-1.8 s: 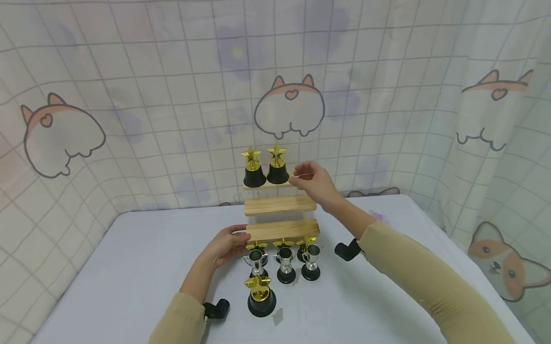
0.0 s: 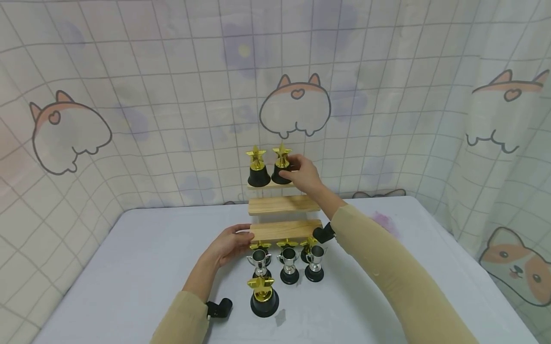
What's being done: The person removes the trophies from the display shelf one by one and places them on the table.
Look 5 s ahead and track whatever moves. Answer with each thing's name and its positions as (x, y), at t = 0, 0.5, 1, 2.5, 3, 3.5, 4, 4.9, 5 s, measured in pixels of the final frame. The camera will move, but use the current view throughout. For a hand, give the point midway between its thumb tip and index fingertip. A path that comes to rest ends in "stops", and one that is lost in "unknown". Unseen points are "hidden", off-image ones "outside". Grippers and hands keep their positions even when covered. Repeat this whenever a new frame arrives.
gold star trophy with black base: (282, 166) (285, 166) (291, 174) (302, 227) (301, 249) (302, 274) (298, 293) (295, 298) (294, 298)
right hand: (282, 165) (285, 166) (290, 174) (302, 228) (301, 246) (301, 268) (296, 283) (293, 291) (293, 291)

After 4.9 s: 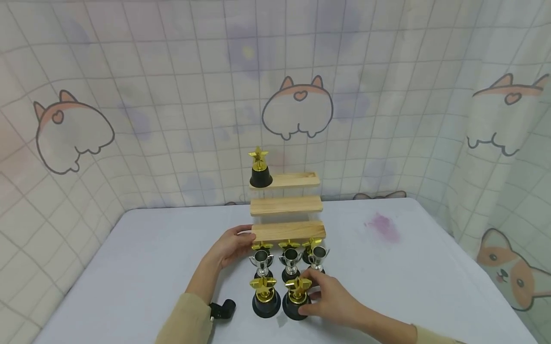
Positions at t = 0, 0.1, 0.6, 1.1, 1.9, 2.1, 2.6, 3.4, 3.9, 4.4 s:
right hand: (295, 291) (295, 292) (294, 288) (294, 287) (316, 272) (317, 260) (309, 227) (286, 191) (276, 176) (268, 170)

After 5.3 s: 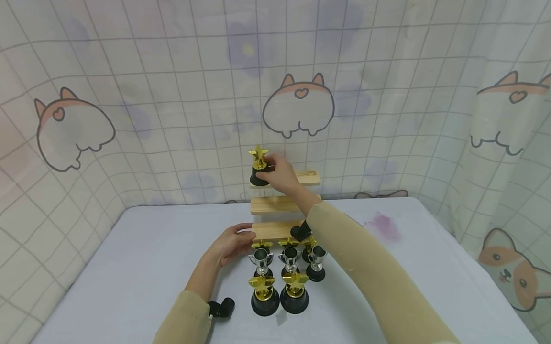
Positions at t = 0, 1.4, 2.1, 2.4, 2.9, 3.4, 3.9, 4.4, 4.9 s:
gold star trophy with black base: (259, 167) (284, 182) (305, 208) (313, 221) (325, 239) (338, 260) (334, 279) (329, 286) (328, 291)
right hand: (261, 166) (283, 182) (304, 207) (311, 220) (322, 236) (333, 255) (331, 272) (325, 279) (324, 282)

